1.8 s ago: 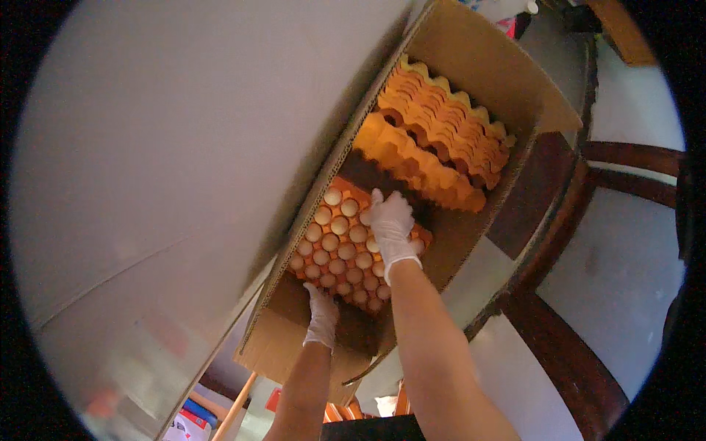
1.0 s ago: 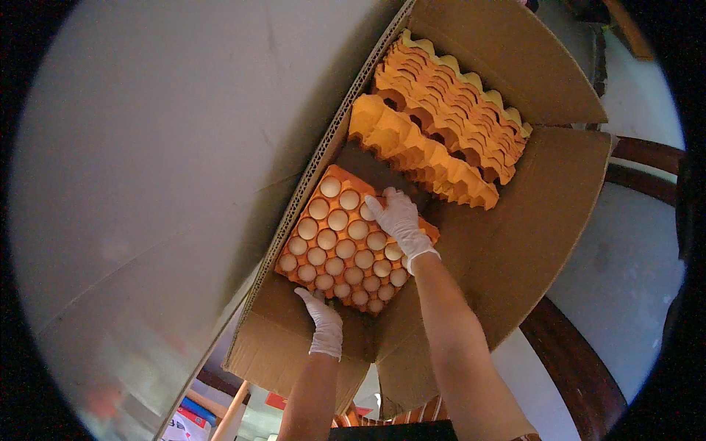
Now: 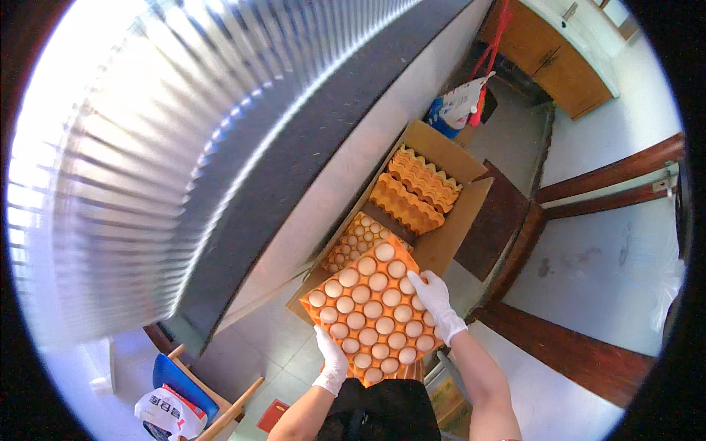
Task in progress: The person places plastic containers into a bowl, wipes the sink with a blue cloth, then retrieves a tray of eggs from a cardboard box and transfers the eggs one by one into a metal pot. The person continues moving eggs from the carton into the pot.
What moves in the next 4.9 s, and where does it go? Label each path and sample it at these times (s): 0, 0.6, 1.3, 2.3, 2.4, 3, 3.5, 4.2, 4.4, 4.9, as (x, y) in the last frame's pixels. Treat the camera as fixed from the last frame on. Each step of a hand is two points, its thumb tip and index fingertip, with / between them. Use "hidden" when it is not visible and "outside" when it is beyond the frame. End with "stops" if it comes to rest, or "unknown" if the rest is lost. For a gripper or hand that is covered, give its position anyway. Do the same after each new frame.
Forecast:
orange egg tray: (372, 311) (396, 335) outside outside outside outside outside (127, 428) (117, 419) (115, 412)
left hand: (315, 327)/(326, 317) (337, 363)/(350, 350) outside outside outside outside outside (128, 431)/(133, 426) (122, 426)/(126, 421) (127, 428)/(129, 422)
right hand: (409, 275)/(418, 279) (414, 266)/(415, 278) (312, 440)/(328, 429) outside outside outside outside (121, 406)/(127, 407) (111, 397)/(116, 398) (108, 396)/(115, 397)

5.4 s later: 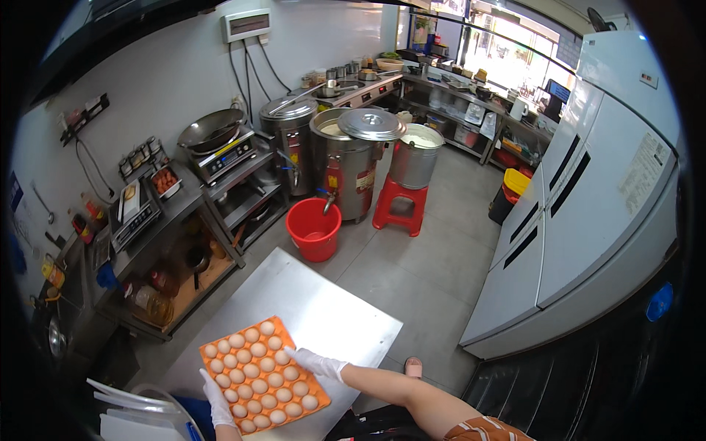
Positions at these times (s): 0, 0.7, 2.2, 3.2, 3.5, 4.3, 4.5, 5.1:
long-handled steel pot: hidden hidden hidden hidden hidden (411, 116) (425, 123) (486, 165)
left hand: (199, 370)/(209, 371) (383, 238)/(406, 238) (444, 152)/(444, 159) (431, 151)/(434, 156) (437, 151)/(439, 156) (464, 162)/(465, 168) (469, 160)/(469, 165) (474, 152)/(476, 157)
right hand: (283, 345)/(291, 359) (482, 214)/(459, 214) (455, 163)/(456, 170) (381, 127)/(383, 131) (380, 126)/(382, 127) (445, 118)/(444, 118) (453, 115)/(450, 116) (483, 144)/(481, 149)

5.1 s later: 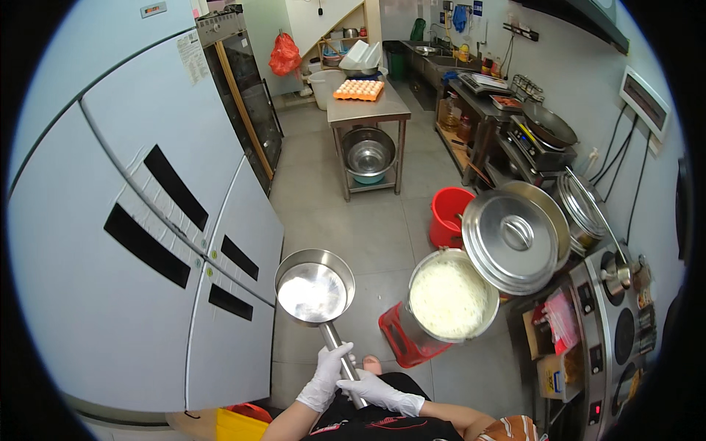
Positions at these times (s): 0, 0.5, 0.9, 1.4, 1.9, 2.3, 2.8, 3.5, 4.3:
long-handled steel pot: (314, 287) (291, 231) (314, 166) (338, 123) (348, 115) (352, 121) (352, 119) (353, 115) (354, 113)
light brown egg: hidden hidden hidden (373, 95) (373, 95) (375, 101) (374, 92) (369, 104) (363, 117)
left hand: (350, 343)/(344, 344) (297, 287)/(297, 285) (310, 206)/(310, 208) (338, 147)/(338, 151) (340, 131)/(340, 135) (341, 131)/(341, 136) (346, 126)/(345, 131) (349, 120)/(346, 125) (350, 116)/(347, 119)
right hand: (336, 380)/(338, 382) (356, 274)/(355, 281) (379, 224)/(375, 228) (396, 149)/(396, 152) (383, 110)/(387, 105) (379, 110)/(377, 104) (377, 96)/(376, 96) (365, 117)/(365, 116) (379, 101)/(384, 98)

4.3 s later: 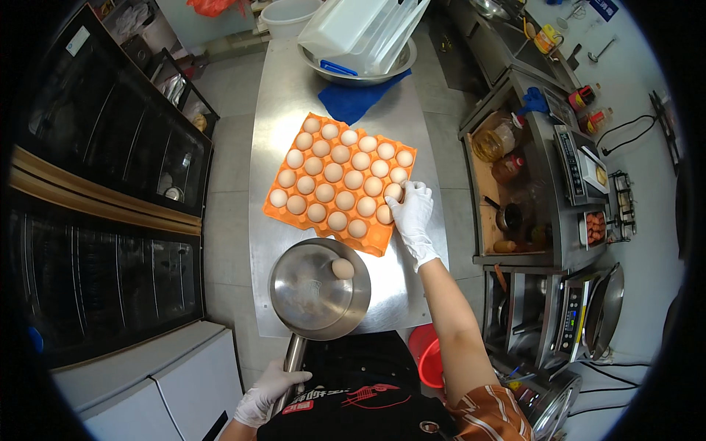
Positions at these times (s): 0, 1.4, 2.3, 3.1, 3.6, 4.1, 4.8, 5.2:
light brown egg: (393, 193) hidden (343, 289) stops
light brown egg: (341, 153) (341, 153) (341, 153) (341, 154) (346, 181) (334, 224) (321, 275) (321, 275)
right hand: (388, 198)/(403, 185) (342, 292)/(344, 290) (398, 211)/(402, 197) (342, 163)/(341, 147) (358, 189)/(351, 170) (318, 280)/(315, 276) (415, 167)/(420, 151) (409, 159)/(409, 144)

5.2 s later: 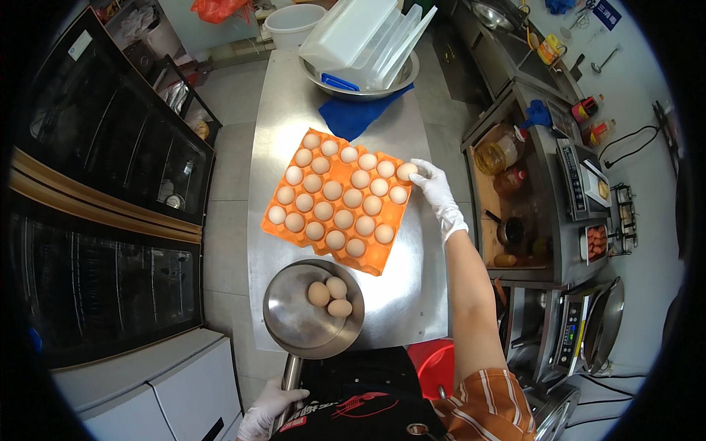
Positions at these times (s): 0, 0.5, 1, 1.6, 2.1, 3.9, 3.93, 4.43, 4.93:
long-handled steel pot: (313, 309) (313, 308) (315, 309) (316, 309) (316, 309) (317, 304) (316, 304) (302, 302) (226, 301)
light brown egg: (379, 186) (379, 186) (379, 186) (371, 181) (364, 176) (361, 178) (362, 178) (379, 187) (379, 187)
left hand: (308, 393)/(300, 390) (307, 393)/(301, 391) (308, 395)/(300, 390) (312, 395)/(304, 389) (312, 394)/(304, 388) (307, 386)/(303, 381) (306, 386)/(302, 381) (276, 381)/(272, 375) (239, 389)/(237, 381)
right hand: (409, 176)/(410, 160) (405, 181)/(409, 165) (369, 165)/(371, 152) (363, 183)/(369, 169) (367, 185)/(368, 167) (359, 186)/(363, 171) (367, 184)/(372, 170) (400, 244)/(405, 226) (384, 211)/(393, 194)

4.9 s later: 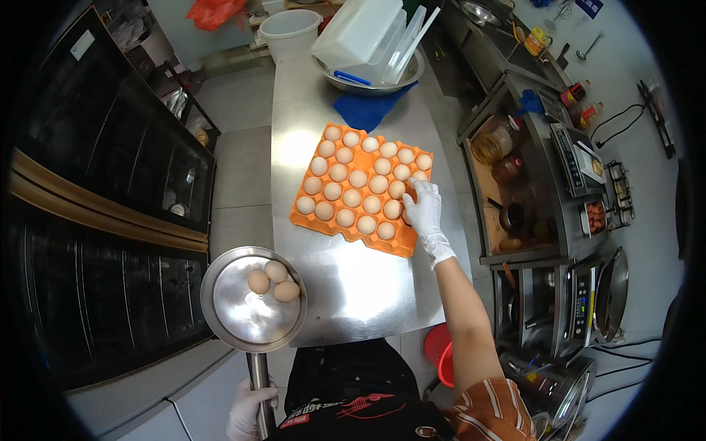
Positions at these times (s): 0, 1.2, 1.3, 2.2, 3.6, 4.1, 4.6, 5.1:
long-handled steel pot: (254, 299) (192, 217) (194, 211) (190, 114) (172, 48) (136, 66) (108, 94) (87, 116)
left hand: (277, 391)/(272, 384) (166, 288)/(170, 282) (166, 281)/(171, 275) (162, 159)/(164, 161) (184, 46)/(184, 50) (152, 54)/(154, 58) (121, 77)/(123, 80) (97, 96)/(98, 99)
right hand: (404, 196)/(412, 180) (341, 234)/(346, 213) (341, 234)/(348, 215) (332, 128)/(336, 122) (198, 22)/(197, 23) (156, 40)/(156, 41) (150, 61)/(154, 61) (114, 91)/(116, 92)

